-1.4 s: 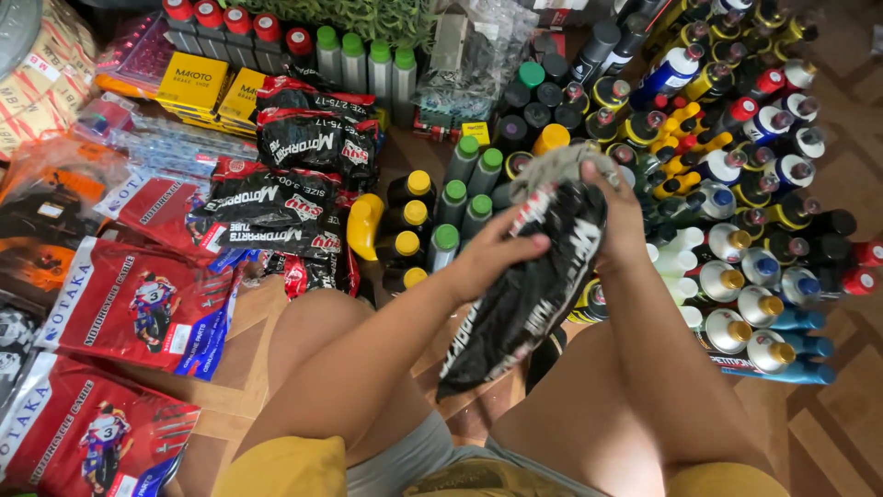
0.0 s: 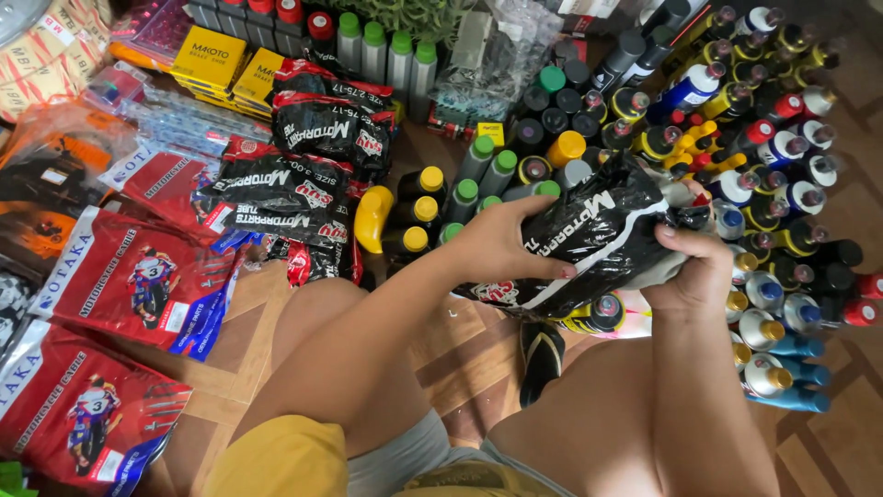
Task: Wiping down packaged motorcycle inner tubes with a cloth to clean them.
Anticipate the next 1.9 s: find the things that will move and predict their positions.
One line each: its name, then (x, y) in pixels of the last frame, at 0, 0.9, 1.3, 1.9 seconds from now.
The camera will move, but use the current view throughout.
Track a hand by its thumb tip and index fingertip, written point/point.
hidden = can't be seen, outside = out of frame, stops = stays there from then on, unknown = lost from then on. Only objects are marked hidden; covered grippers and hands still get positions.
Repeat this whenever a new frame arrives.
black packaged inner tube: (586, 246) (523, 250) (475, 144) (460, 131)
grey cloth: (676, 228) (667, 230) (678, 252) (662, 331)
left hand: (565, 278)/(551, 201) (512, 277)/(520, 218) (480, 147)/(469, 123) (458, 161)/(444, 125)
right hand: (659, 235)/(685, 179) (660, 219)/(693, 195) (690, 234)/(723, 206) (665, 339)/(683, 299)

